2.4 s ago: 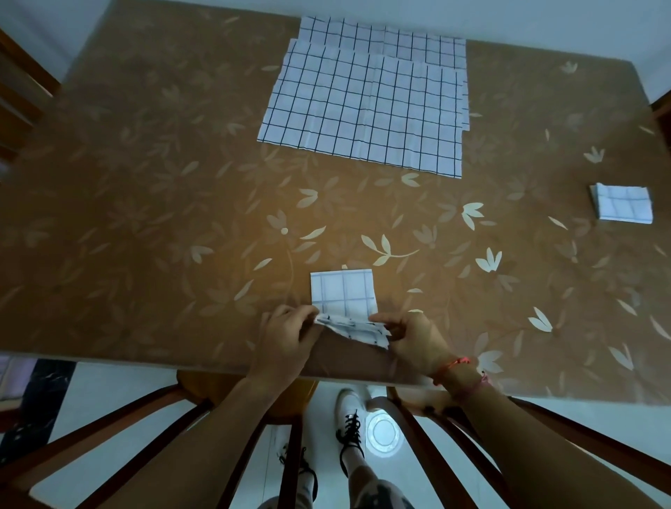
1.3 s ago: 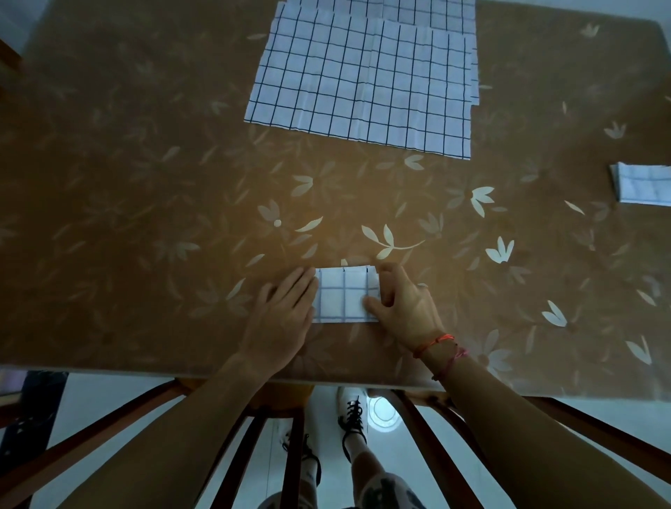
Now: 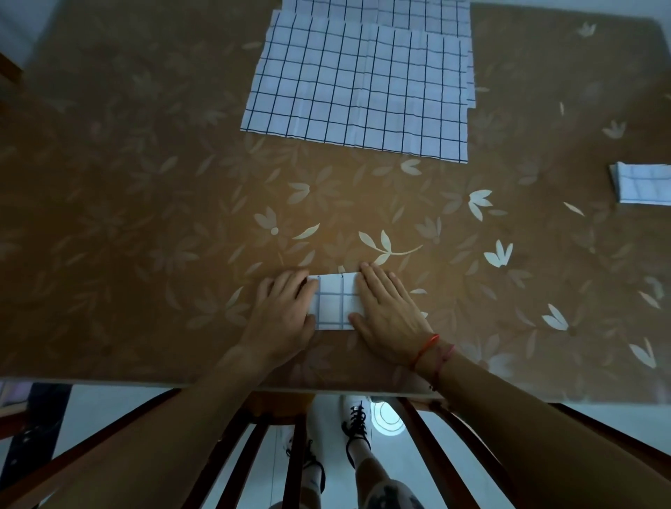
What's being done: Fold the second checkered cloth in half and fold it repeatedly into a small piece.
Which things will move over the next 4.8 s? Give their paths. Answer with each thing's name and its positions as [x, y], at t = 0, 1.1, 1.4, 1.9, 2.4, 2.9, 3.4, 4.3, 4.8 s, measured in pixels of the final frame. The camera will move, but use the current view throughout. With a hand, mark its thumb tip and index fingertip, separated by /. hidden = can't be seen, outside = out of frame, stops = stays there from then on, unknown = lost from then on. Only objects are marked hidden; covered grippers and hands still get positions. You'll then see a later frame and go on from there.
white checkered cloth: [339, 301] [392, 285] [444, 294] [466, 300] [451, 289] [451, 288] [436, 288] [445, 290] [441, 285]
left hand: [307, 314]/[311, 285] [357, 277]/[346, 262] [403, 295]/[404, 290] [434, 296]/[433, 293] [427, 283]/[422, 278] [419, 277]/[421, 270] [426, 291]/[424, 262] [418, 277]/[419, 278] [423, 280]/[425, 279]
right hand: [352, 312]/[363, 276] [420, 282]/[424, 290] [473, 301]/[479, 306] [489, 301]/[497, 303] [476, 287]/[475, 285] [477, 279]/[479, 267] [439, 290]/[441, 261] [490, 286]/[481, 297] [485, 280]/[475, 291]

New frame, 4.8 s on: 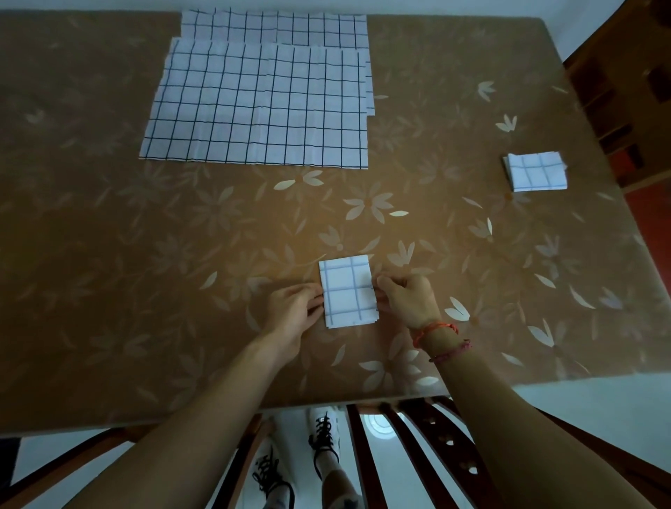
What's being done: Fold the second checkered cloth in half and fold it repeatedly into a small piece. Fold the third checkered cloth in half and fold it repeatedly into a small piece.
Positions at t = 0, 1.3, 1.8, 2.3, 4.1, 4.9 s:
white checkered cloth: [260, 103] [260, 103] [260, 103] [260, 103] [178, 153] [136, 260]
left hand: [317, 290]/[323, 288] [227, 271]/[229, 258] [146, 252]/[142, 223] [199, 173]/[193, 165] [194, 235]/[197, 218] unknown
right hand: [381, 281]/[374, 293] [298, 254]/[318, 226] [236, 239]/[253, 197] [293, 205]/[319, 185] [222, 246]/[221, 205] unknown

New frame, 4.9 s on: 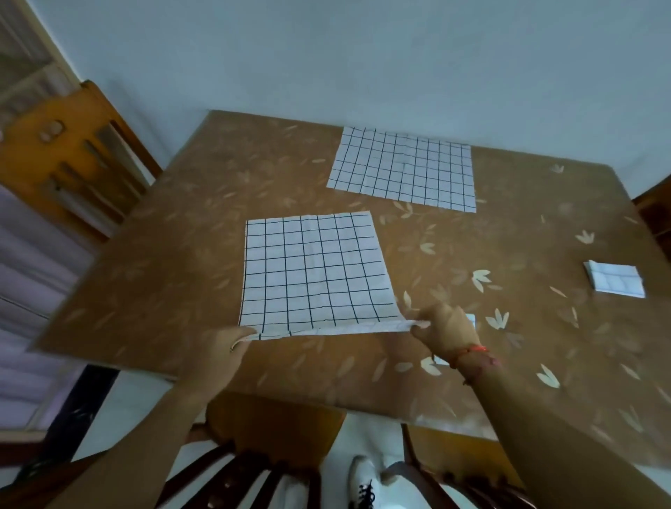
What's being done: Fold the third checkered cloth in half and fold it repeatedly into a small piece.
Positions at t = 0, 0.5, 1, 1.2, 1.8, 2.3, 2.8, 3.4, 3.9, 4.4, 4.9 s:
white checkered cloth: [330, 275] [308, 326] [298, 316] [297, 312] [303, 306] [300, 312] stops

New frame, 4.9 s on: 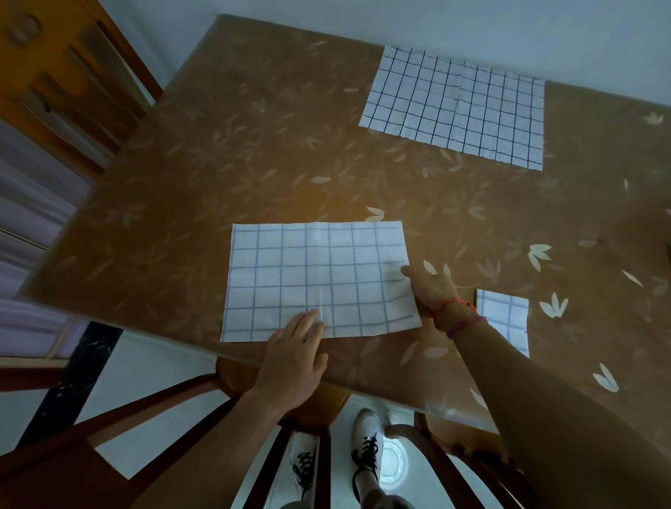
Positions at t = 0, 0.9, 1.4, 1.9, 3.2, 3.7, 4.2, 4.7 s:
white checkered cloth: [320, 279] [354, 288] [355, 305] [336, 314] [343, 295] stops
left hand: [326, 348]/[324, 317] [341, 343]/[341, 297] [311, 345]/[336, 325] [272, 356]/[296, 338] [281, 308]/[275, 287] [289, 318]/[279, 292] [279, 323]/[275, 296] [318, 362]/[320, 327]
right hand: [397, 262]/[401, 275] [420, 344]/[425, 345] [442, 386]/[434, 372] [469, 382]/[480, 365] [394, 323]/[403, 330] [395, 318]/[402, 324] [394, 317]/[403, 324] [323, 356]/[339, 314]

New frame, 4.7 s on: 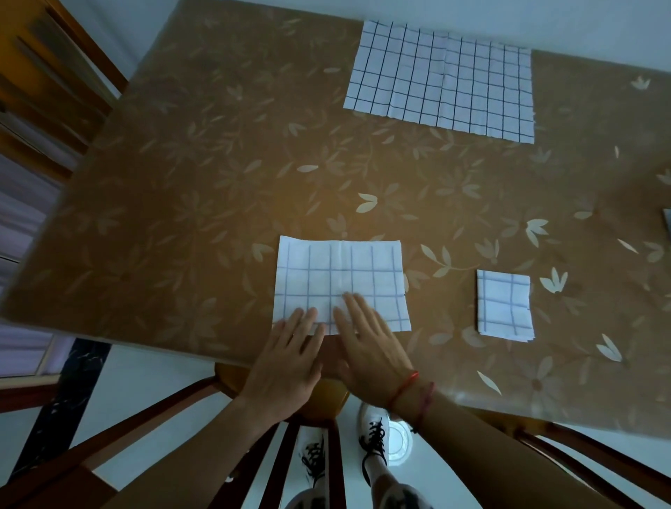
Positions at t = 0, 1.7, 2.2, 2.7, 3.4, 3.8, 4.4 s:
white checkered cloth: [341, 284] [341, 284] [340, 287] [341, 288] [369, 271] [359, 275] [368, 313]
left hand: [322, 360]/[320, 323] [326, 340]/[327, 315] [328, 335]/[326, 315] [327, 338]/[325, 314] [352, 341]/[347, 296] [344, 320]/[348, 305] [322, 342]/[331, 326]

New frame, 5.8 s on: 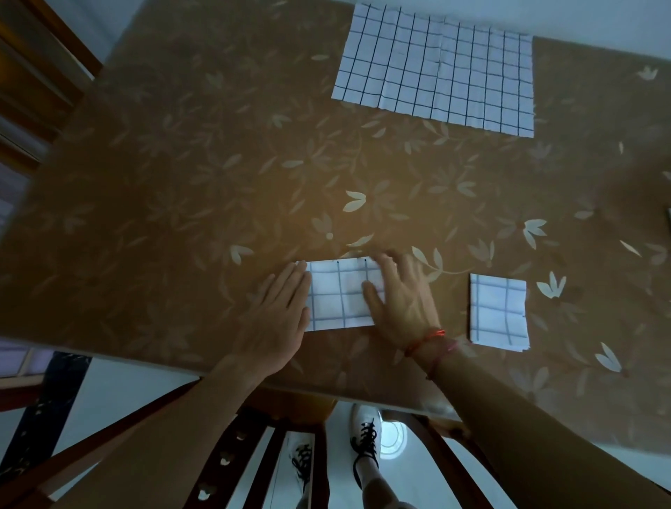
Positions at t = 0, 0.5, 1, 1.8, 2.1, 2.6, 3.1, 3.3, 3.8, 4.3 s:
white checkered cloth: [344, 293] [344, 292] [341, 293] [347, 297] [347, 295] [361, 282] [365, 309] [364, 310] [360, 303] [358, 296]
left hand: [304, 304]/[304, 272] [308, 305]/[299, 271] [309, 304]/[300, 271] [323, 296]/[304, 264] [317, 285]/[316, 275] [311, 301]/[322, 263] [328, 351]/[342, 316] [330, 351]/[336, 328] [331, 320]/[333, 314] [328, 315]/[327, 307]
right hand: [367, 281]/[375, 255] [314, 304]/[322, 271] [359, 300]/[381, 263] [368, 278]/[364, 245] [370, 271]/[362, 246] [394, 283]/[392, 284] [382, 331]/[385, 328] [398, 326]/[392, 315] [400, 346]/[391, 319] [382, 307]/[386, 296]

